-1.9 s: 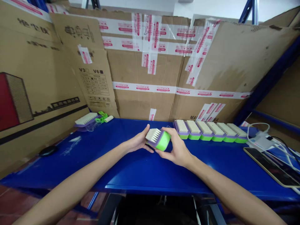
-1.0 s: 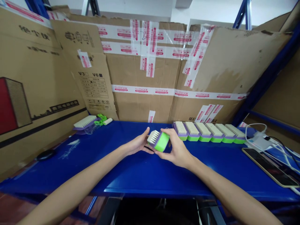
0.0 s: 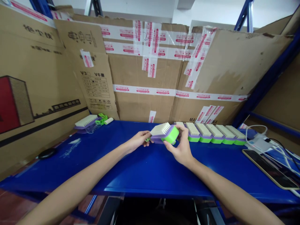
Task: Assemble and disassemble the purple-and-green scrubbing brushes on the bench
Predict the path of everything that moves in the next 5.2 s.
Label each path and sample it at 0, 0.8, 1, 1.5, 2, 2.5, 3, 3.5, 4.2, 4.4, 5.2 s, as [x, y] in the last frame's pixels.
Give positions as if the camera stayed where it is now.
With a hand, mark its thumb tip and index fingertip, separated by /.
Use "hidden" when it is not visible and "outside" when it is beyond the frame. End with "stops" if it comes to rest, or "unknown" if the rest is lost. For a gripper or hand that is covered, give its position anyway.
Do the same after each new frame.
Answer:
purple-and-green scrubbing brush: [165, 134] [165, 132] [165, 133] [167, 131] [167, 130] [172, 125] [167, 132] [162, 136] stops
small green slotted plastic plate: [147, 140] [148, 133] [147, 130] [149, 132] [145, 128] [151, 128] stops
left hand: [155, 133]/[153, 137] [152, 131]/[148, 134] [150, 129]/[147, 133] [147, 129]/[145, 130] [143, 127]/[142, 128] [146, 131]/[145, 123] [152, 139]/[155, 132] [149, 126]/[155, 131] [156, 146]/[151, 121] [157, 144]/[158, 126] [155, 142]/[160, 129]
right hand: [163, 142]/[173, 126] [168, 139]/[177, 122] [166, 140]/[176, 123] [167, 139]/[176, 122] [167, 138]/[180, 120] [170, 135]/[182, 122] [165, 141]/[176, 126] [163, 146]/[168, 127] [159, 145]/[167, 128] stops

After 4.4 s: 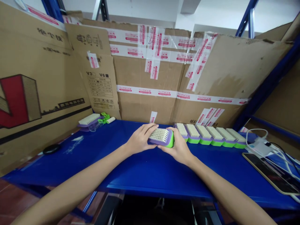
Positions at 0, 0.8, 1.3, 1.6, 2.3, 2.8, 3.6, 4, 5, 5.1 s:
left hand: [157, 144]/[158, 126] [156, 142]/[160, 130] [156, 145]/[162, 130] [156, 142]/[160, 126] [156, 143]/[161, 129] [152, 146]/[160, 128] [157, 149]/[159, 132] [156, 149]/[160, 134] [161, 149]/[160, 133] [161, 149]/[160, 132]
right hand: [159, 146]/[166, 130] [157, 147]/[165, 128] [159, 145]/[163, 133] [158, 143]/[163, 129] [158, 145]/[163, 130] [156, 151]/[157, 135] [156, 151]/[160, 128] [158, 153]/[159, 130] [155, 151]/[160, 129] [155, 151]/[160, 129]

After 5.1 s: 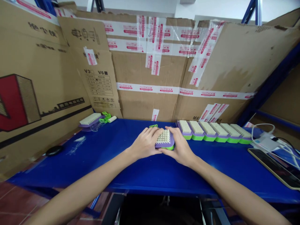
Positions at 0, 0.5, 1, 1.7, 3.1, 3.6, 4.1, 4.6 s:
left hand: [165, 147]/[163, 130] [160, 144]/[161, 127] [160, 145]/[161, 128] [160, 145]/[163, 130] [159, 147]/[163, 133] [160, 151]/[163, 135] [159, 148]/[162, 133] [160, 147]/[162, 132]
right hand: [160, 149]/[164, 127] [162, 146]/[167, 125] [163, 146]/[167, 125] [162, 148]/[164, 128] [162, 151]/[162, 131] [162, 154]/[161, 130] [162, 152]/[164, 126] [160, 149]/[167, 123]

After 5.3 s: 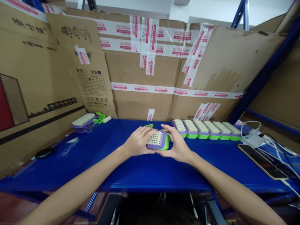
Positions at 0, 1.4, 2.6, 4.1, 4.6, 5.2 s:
right hand: [156, 152]/[161, 125] [157, 149]/[158, 130] [158, 152]/[159, 133] [155, 148]/[162, 134] [155, 146]/[161, 131] [154, 149]/[161, 130]

